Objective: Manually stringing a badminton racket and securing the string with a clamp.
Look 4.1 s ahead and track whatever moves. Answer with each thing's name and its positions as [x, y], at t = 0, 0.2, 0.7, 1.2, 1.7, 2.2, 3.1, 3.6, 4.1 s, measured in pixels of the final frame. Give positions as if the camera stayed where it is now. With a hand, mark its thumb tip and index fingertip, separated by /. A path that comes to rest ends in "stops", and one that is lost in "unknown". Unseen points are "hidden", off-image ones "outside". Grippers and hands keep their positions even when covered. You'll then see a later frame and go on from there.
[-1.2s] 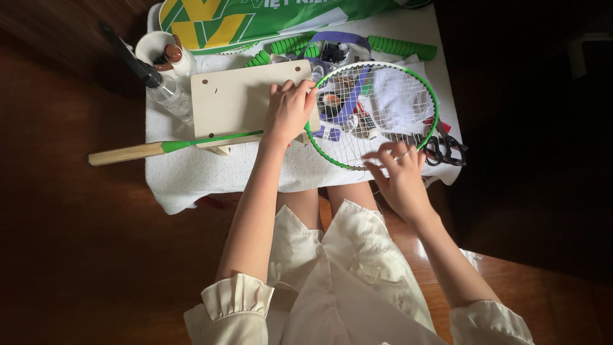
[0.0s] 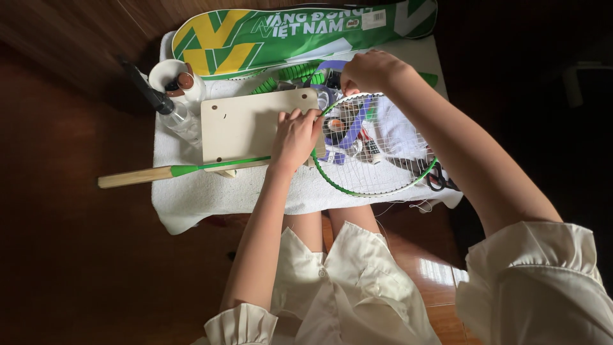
thin white racket string: [351, 93] [350, 92] [344, 96] [355, 91] [352, 94] [366, 88] [375, 79] [376, 81] [285, 219]
right hand: [346, 93]/[347, 93] [345, 93]/[346, 92] [354, 93]/[347, 93] [352, 94]/[353, 91] [356, 98]/[357, 93] [361, 89]/[361, 90] [371, 75]/[375, 76] [377, 76]/[380, 73] [298, 228]/[300, 220]

